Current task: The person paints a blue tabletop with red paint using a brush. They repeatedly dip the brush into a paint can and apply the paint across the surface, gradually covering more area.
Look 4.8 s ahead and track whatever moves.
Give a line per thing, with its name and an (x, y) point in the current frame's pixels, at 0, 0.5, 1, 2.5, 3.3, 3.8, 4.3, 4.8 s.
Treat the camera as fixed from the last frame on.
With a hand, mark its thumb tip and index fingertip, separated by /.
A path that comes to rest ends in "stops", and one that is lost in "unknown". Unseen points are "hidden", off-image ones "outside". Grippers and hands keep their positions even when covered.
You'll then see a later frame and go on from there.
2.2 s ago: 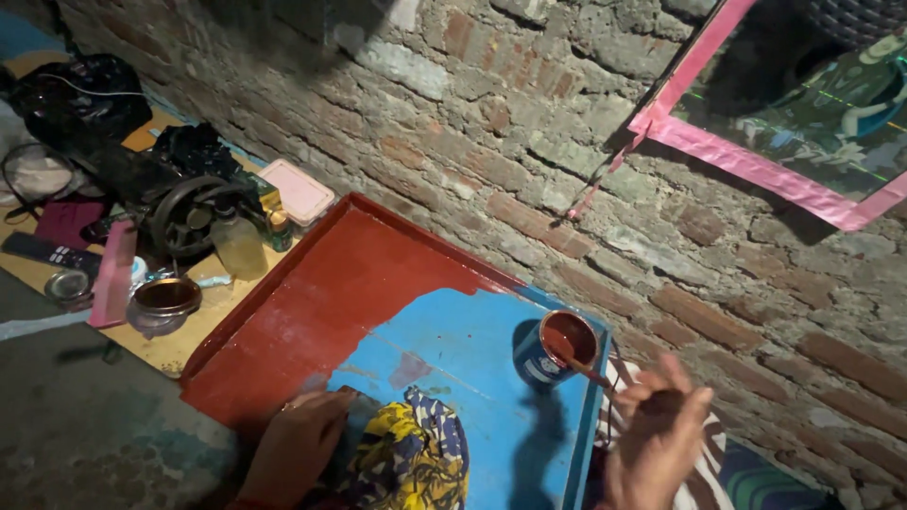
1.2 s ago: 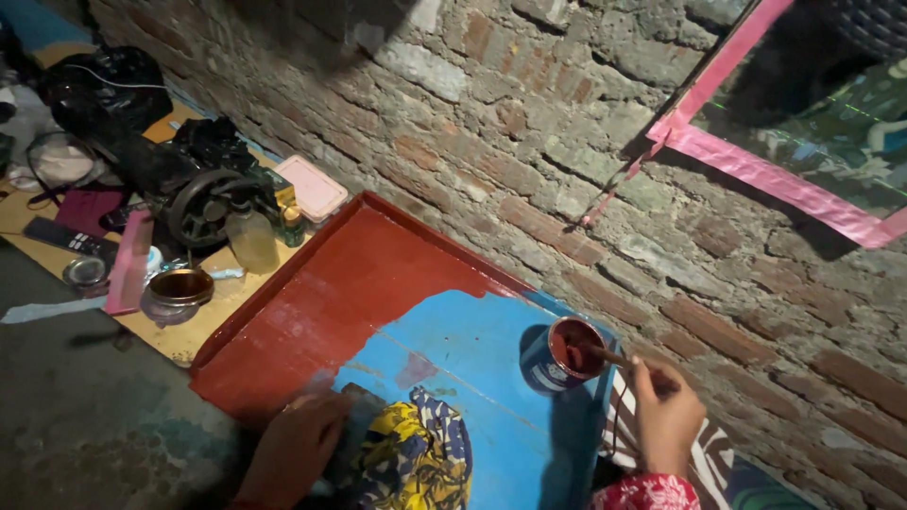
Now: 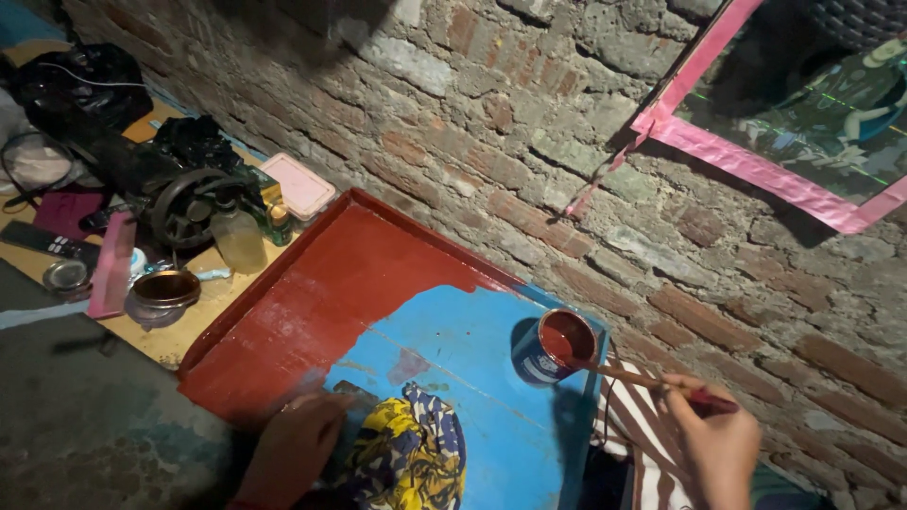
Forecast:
paintbrush with red-tipped handle: (652, 382) (612, 383) (647, 392) (642, 411) (623, 420) (625, 431) (450, 407) (357, 409)
left hand: (336, 420)/(347, 400) (342, 423)/(352, 401) (336, 426)/(345, 406) (324, 400)/(337, 385) (298, 382)/(315, 364) (282, 380)/(302, 356) (239, 380)/(257, 359) (214, 387)/(233, 367)
right hand: (670, 390)/(669, 381) (616, 396)/(610, 388) (656, 410)/(649, 400) (667, 428)/(668, 412) (635, 432)/(639, 424) (637, 440)/(642, 434) (472, 424)/(473, 412) (370, 416)/(371, 403)

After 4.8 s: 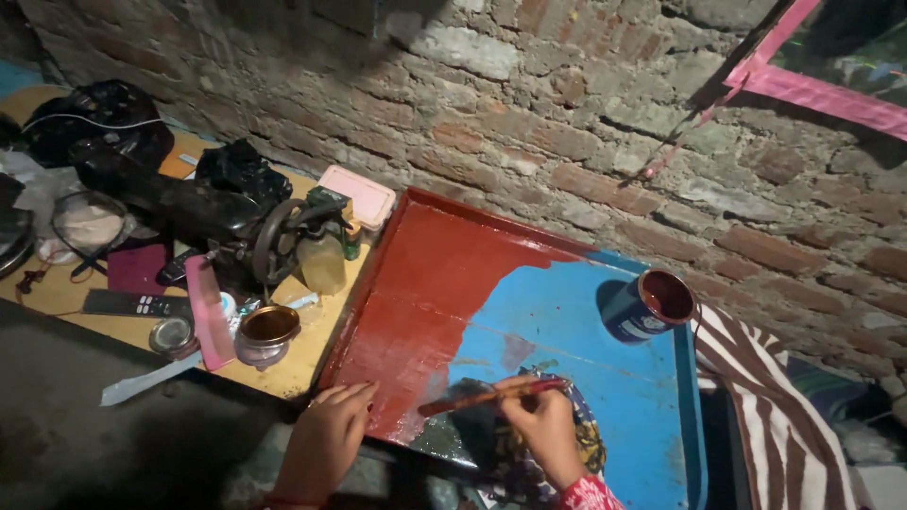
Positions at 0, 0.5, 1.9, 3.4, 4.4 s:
paintbrush with red-tipped handle: (492, 395) (470, 414) (466, 442) (476, 419) (484, 409)
left hand: (364, 407)/(371, 384) (365, 412)/(374, 387) (373, 412)/(385, 386) (377, 409)/(389, 385) (353, 383)/(341, 339)
right hand: (508, 399)/(502, 387) (478, 432)/(472, 412) (473, 454)/(466, 435) (484, 433)/(482, 417) (480, 421)/(477, 408)

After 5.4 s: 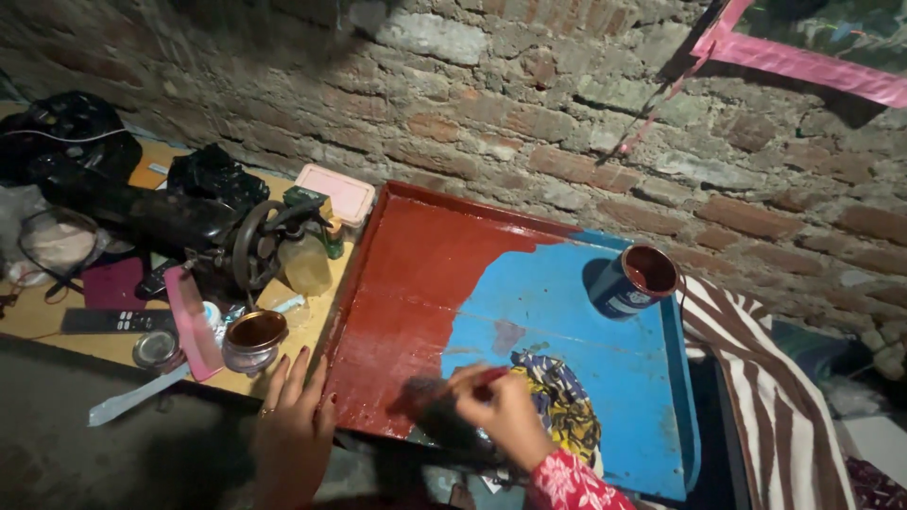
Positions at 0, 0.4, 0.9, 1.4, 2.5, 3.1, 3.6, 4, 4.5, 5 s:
paintbrush with red-tipped handle: (451, 387) (443, 360) (428, 359) (449, 314) (611, 306) (672, 288) (695, 309) (694, 300) (477, 321) (468, 324)
left hand: (326, 399)/(319, 360) (330, 401)/(319, 358) (327, 397)/(323, 364) (328, 398)/(322, 362) (346, 394)/(344, 360) (392, 387)/(390, 351) (411, 382)/(405, 352) (408, 393)/(399, 364) (373, 395)/(368, 376) (355, 395)/(354, 379)
right hand: (463, 391)/(458, 384) (456, 362)/(449, 355) (435, 375)/(429, 358) (452, 322)/(452, 310) (623, 321)/(621, 317) (680, 290)/(687, 287) (697, 321)/(700, 309) (721, 311)/(707, 302) (484, 332)/(482, 320) (472, 337)/(471, 322)

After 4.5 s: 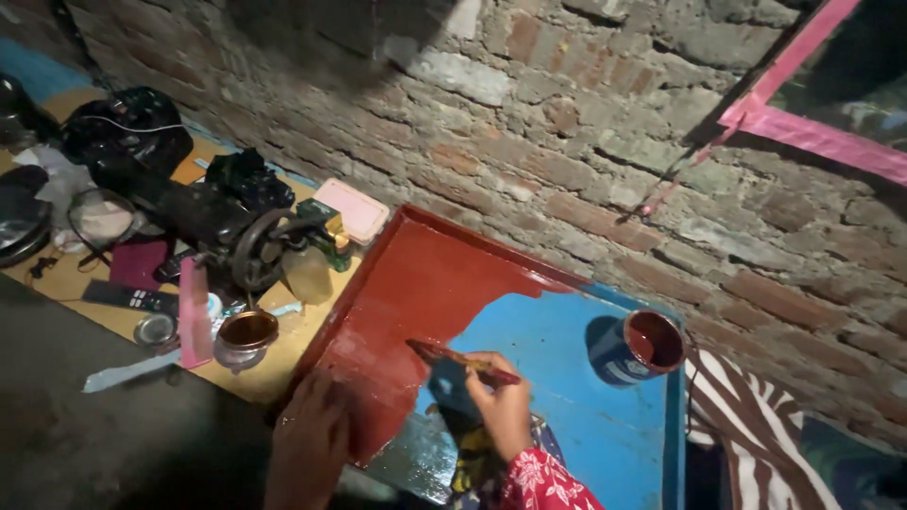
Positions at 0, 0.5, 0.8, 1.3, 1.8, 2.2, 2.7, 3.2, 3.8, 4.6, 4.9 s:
paintbrush with red-tipped handle: (463, 360) (453, 362) (426, 401) (422, 391) (415, 379) (452, 355) (450, 358) (442, 391) (690, 374) (706, 392) (722, 388)
left hand: (343, 415)/(343, 395) (325, 411)/(328, 394) (322, 408)/(326, 378) (318, 408)/(324, 375) (321, 412)/(326, 377) (323, 410)/(326, 381) (325, 412)/(330, 380) (329, 410)/(334, 384) (374, 410)/(376, 390) (397, 418)/(398, 388) (387, 422)/(385, 397)
right hand: (469, 373)/(469, 359) (455, 375)/(456, 359) (431, 415)/(429, 399) (423, 407)/(422, 391) (416, 398)/(413, 378) (456, 379)/(454, 356) (455, 383)/(451, 362) (449, 413)/(448, 393) (688, 377)/(697, 370) (708, 406)/(719, 397) (751, 404)/(738, 392)

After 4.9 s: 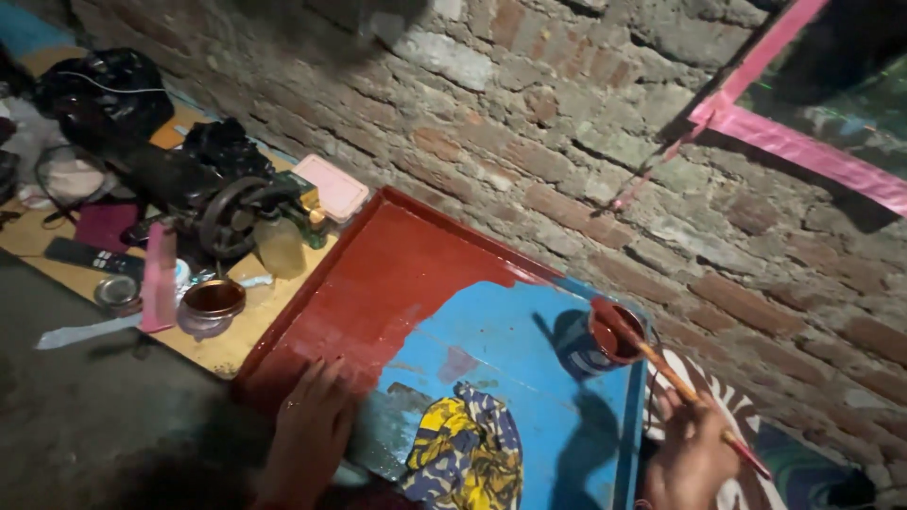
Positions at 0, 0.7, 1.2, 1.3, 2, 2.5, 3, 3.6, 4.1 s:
paintbrush with red-tipped handle: (680, 387) (444, 349) (440, 349) (441, 345) (440, 348) (427, 354) (413, 383) (418, 367) (631, 358)
left hand: (349, 402)/(348, 378) (307, 407)/(306, 398) (306, 398)/(310, 377) (305, 398)/(309, 378) (305, 401)/(312, 379) (311, 401)/(316, 379) (311, 405)/(319, 383) (315, 407)/(318, 393) (325, 417)/(334, 385)
right hand: (706, 403)/(695, 391) (448, 363)/(448, 350) (441, 365)/(442, 351) (440, 361)/(439, 346) (438, 366)/(440, 349) (429, 377)/(428, 357) (414, 404)/(416, 388) (420, 393)/(419, 372) (633, 365)/(638, 358)

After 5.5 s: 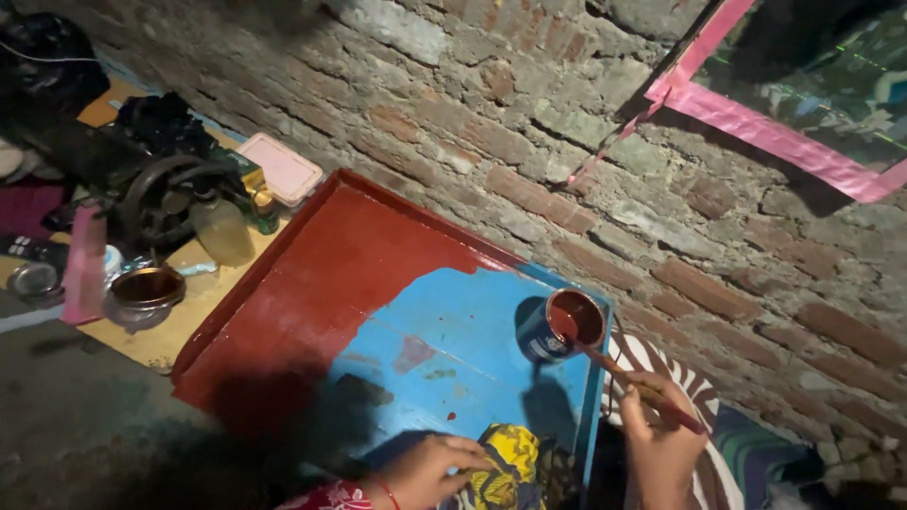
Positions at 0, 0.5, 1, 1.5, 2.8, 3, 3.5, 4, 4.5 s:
paintbrush with red-tipped handle: (635, 384) (633, 389) (636, 386) (559, 368) (354, 416) (340, 426) (356, 415) (345, 425) (375, 402)
left hand: (466, 482)/(487, 469) (391, 420)/(404, 404) (293, 373)/(306, 349) (244, 372)/(260, 349) (223, 398)/(240, 374) stops
right hand: (632, 389)/(636, 376) (630, 399)/(637, 386) (636, 397)/(643, 386) (591, 389)/(580, 385) (359, 426)/(359, 417) (350, 434)/(348, 423) (361, 422)/(361, 414) (354, 428)/(353, 420) (381, 410)/(380, 402)

